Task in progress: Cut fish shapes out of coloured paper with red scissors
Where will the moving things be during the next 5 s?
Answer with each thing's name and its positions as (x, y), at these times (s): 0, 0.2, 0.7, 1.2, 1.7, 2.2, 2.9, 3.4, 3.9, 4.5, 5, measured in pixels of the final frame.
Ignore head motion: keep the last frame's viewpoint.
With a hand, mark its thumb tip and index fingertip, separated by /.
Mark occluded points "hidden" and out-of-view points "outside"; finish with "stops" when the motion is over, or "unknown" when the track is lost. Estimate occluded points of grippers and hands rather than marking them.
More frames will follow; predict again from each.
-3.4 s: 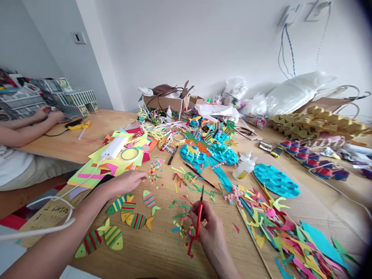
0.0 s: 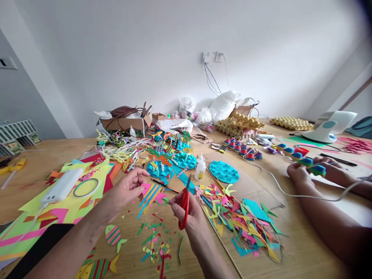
red scissors: (185, 203) (180, 203) (183, 203) (174, 206) (176, 208) (173, 208) (166, 239) (168, 239) (169, 239) (171, 241) (169, 246)
pink paper fish with blue and yellow strips: (152, 193) (157, 200) (161, 206) (155, 214) (151, 213) (150, 207) (147, 210) (150, 212) (151, 213) (152, 214) (148, 218)
left hand: (148, 186)/(149, 177) (153, 195)/(154, 185) (145, 201)/(154, 190) (149, 209)/(156, 214) (159, 215)/(152, 219) (158, 207)/(161, 204) (153, 210)/(150, 208) (157, 211)/(156, 211) (158, 214)/(157, 216) (159, 216)/(156, 219) (154, 218)/(153, 222)
right hand: (172, 202)/(175, 201) (166, 205)/(171, 201) (170, 207)/(173, 199) (165, 209)/(165, 207) (158, 217)/(165, 206) (157, 213)/(164, 203) (159, 235)/(164, 249) (159, 233)/(163, 248) (158, 229)/(165, 248) (161, 231)/(167, 251) (161, 237)/(169, 255)

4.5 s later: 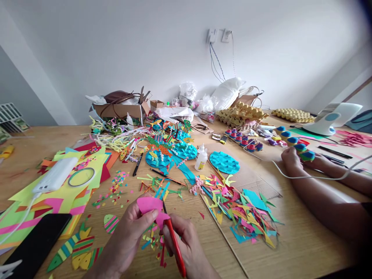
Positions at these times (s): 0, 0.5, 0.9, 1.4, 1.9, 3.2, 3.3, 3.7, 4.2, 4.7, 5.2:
left hand: (160, 210)/(157, 212) (155, 212)/(154, 215) (153, 209)/(151, 214) (158, 208)/(155, 209) (159, 207)/(157, 207) (159, 208)/(156, 209) (160, 208)/(157, 209) (160, 207)/(157, 207) (158, 208)/(156, 208) (158, 212)/(157, 215) (158, 215)/(155, 220)
right hand: (162, 225)/(168, 243) (161, 230)/(170, 247) (161, 232)/(168, 248) (160, 231)/(166, 247) (160, 228)/(166, 246) (160, 230)/(165, 249) (160, 229)/(166, 249) (160, 228)/(166, 246) (161, 229)/(168, 248) (164, 233)/(170, 250) (163, 236)/(172, 254)

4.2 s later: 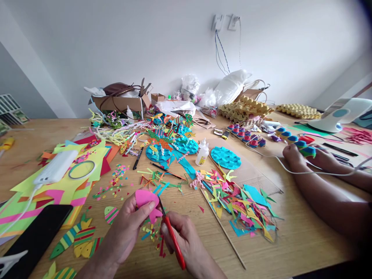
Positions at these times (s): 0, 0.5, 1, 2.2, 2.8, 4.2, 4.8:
red scissors: (170, 229) (171, 230) (172, 232) (172, 238) (171, 238) (171, 236) (173, 210)
pink paper fish with blue and yellow strips: (148, 202) (148, 204) (149, 206) (146, 211) (147, 213) (149, 216) (150, 215)
left hand: (158, 201)/(156, 201) (157, 205)/(156, 208) (157, 209)/(155, 213) (154, 213)/(156, 221) (157, 216)/(157, 224) (158, 219)/(155, 225) (153, 217)/(152, 223)
right hand: (161, 221)/(167, 240) (163, 226)/(169, 242) (163, 229)/(171, 246) (164, 235)/(174, 248) (162, 235)/(172, 248) (160, 235)/(173, 248) (163, 213)/(162, 208)

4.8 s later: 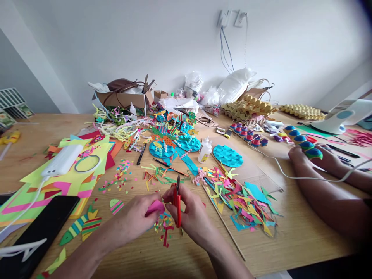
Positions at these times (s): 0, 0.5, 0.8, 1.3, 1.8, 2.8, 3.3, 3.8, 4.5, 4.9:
red scissors: (178, 203) (160, 202) (185, 186) (182, 189) (176, 198) (171, 219) stops
pink paper fish with blue and yellow strips: (155, 208) (153, 209) (158, 195) (154, 187) (147, 186) (152, 191) (152, 192) (150, 194) (152, 197) (152, 197)
left hand: (159, 210)/(158, 215) (157, 212)/(162, 219) (152, 200)/(154, 191) (159, 190)/(159, 184) (154, 189)/(152, 188) (160, 194)/(154, 196) (159, 195)/(155, 196) (156, 194)/(152, 197) (158, 196)/(158, 196) (157, 197)/(154, 199)
right hand: (169, 206)/(167, 201) (160, 205)/(164, 207) (169, 189)/(175, 185) (167, 189)/(172, 185) (163, 198)/(167, 197) (159, 210)/(166, 227) (160, 212)/(168, 227) (157, 213)/(168, 229) (160, 213)/(165, 229) (160, 214)/(167, 230)

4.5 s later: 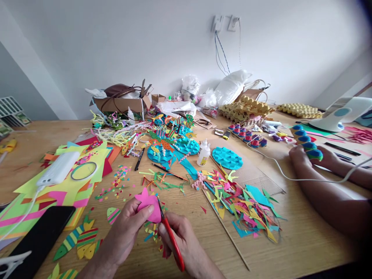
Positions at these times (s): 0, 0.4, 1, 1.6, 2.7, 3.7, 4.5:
red scissors: (169, 230) (169, 230) (170, 231) (170, 231) (178, 206) (165, 230) (165, 230)
pink paper fish with blue and yellow strips: (149, 205) (149, 205) (148, 205) (149, 204) (153, 216) (142, 204) (146, 205)
left hand: (155, 205)/(155, 204) (154, 205)/(151, 208) (154, 204)/(152, 208) (156, 202)/(153, 205) (158, 218)/(157, 222) (149, 198)/(150, 198) (152, 200)/(153, 196)
right hand: (157, 223)/(163, 240) (157, 224)/(166, 241) (160, 224)/(162, 240) (159, 222)/(163, 240) (160, 216)/(167, 206) (158, 225)/(161, 236) (157, 222)/(163, 236)

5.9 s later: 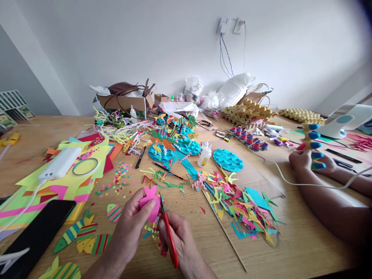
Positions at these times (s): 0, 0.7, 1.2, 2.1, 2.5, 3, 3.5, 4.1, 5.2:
red scissors: (168, 228) (169, 232) (169, 233) (172, 232) (172, 232) (171, 235) (171, 236) (172, 236) (175, 234)
left hand: (156, 198)/(156, 198) (155, 203)/(156, 203) (155, 205)/(156, 206) (157, 205)/(156, 207) (157, 206)/(157, 209) (156, 209)/(158, 208) (155, 209)/(156, 211) (157, 208)/(154, 211) (157, 207)/(152, 211)
right hand: (161, 217)/(164, 236) (160, 223)/(170, 241) (161, 226)/(169, 243) (163, 228)/(171, 243) (161, 229)/(171, 247) (163, 231)/(176, 245) (163, 234)/(174, 246) (163, 234)/(176, 248) (164, 235)/(179, 248)

